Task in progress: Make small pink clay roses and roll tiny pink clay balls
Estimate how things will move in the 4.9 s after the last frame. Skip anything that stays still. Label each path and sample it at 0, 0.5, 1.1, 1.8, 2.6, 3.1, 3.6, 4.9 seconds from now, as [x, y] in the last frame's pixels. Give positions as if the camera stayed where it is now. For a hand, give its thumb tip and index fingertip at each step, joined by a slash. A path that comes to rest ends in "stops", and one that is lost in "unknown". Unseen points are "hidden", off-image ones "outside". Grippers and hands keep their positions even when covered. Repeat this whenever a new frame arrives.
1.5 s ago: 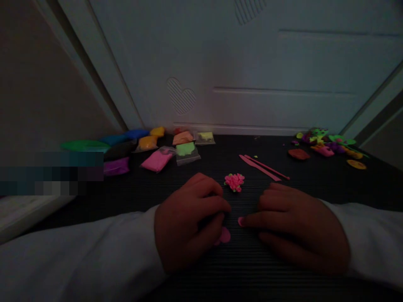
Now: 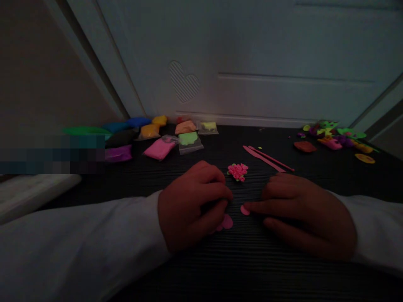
left hand: [224, 201]/[234, 202] [224, 201]/[234, 203] [224, 201]/[234, 203] [224, 201]/[234, 203] [224, 201]/[233, 202] [223, 200]/[232, 202] [223, 199]/[232, 201] [206, 193]/[216, 196]
right hand: [267, 224]/[246, 213] [266, 235]/[241, 211] [269, 233]/[242, 212] [270, 235]/[241, 211] [266, 233]/[242, 212] [266, 228]/[242, 211] [265, 229]/[240, 212] [265, 235]/[241, 210]

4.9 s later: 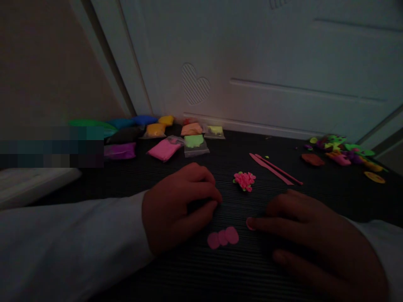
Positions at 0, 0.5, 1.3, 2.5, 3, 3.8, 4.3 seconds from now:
right hand: [274, 254]/[249, 224] [277, 261]/[248, 227] [278, 256]/[250, 224] [282, 257]/[249, 225] [279, 255]/[250, 222] [286, 258]/[256, 223] [288, 263]/[255, 227]

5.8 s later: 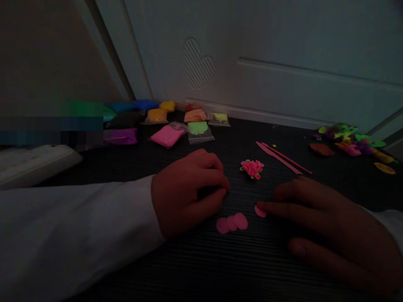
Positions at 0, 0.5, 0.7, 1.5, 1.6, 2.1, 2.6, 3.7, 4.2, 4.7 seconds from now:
right hand: [290, 243]/[262, 209] [288, 237]/[262, 210] [284, 222]/[258, 206] [277, 210]/[252, 203] [274, 209]/[253, 201] [272, 208]/[258, 203] [274, 213]/[256, 204] [281, 169]/[281, 163] [283, 162]/[285, 160] [283, 164]/[286, 164]

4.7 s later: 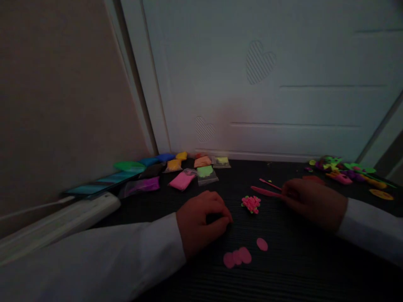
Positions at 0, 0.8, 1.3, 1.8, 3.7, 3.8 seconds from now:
pink plastic clay knife: [277, 195] [303, 243] [302, 243] [301, 242] hidden hidden
left hand: [227, 220]/[233, 223] [246, 260]/[265, 238] [246, 263]/[267, 241] [254, 283]/[264, 239] [259, 242]/[265, 243] [259, 239]/[265, 242]
right hand: [282, 197]/[286, 197] [322, 250]/[314, 255] unknown

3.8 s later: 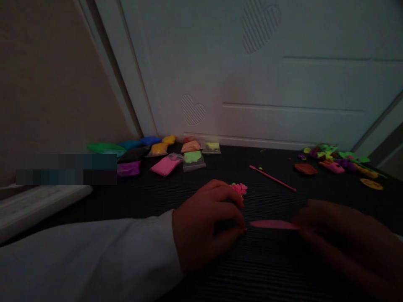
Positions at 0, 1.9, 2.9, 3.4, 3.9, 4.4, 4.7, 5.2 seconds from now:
small pink clay disc: [244, 230] [225, 288] [224, 264] [235, 241] [236, 242] [236, 242] [233, 241] [232, 240]
left hand: [240, 230]/[246, 233] [197, 289]/outside [223, 273]/[223, 272] [201, 233]/[214, 238] [203, 237]/[212, 242] [204, 238]/[213, 241] [205, 239]/[214, 246] [207, 242]/[216, 251]

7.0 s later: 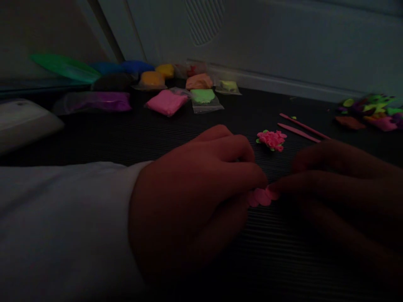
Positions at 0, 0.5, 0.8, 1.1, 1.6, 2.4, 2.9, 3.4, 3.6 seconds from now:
left hand: [243, 195]/[258, 200] [231, 187]/[250, 199] [223, 194]/[260, 200] [224, 199]/[269, 201] [219, 203]/[255, 208] [230, 207]/[279, 201] [222, 205]/[263, 203] [228, 209]/[273, 203] [227, 208]/[280, 199]

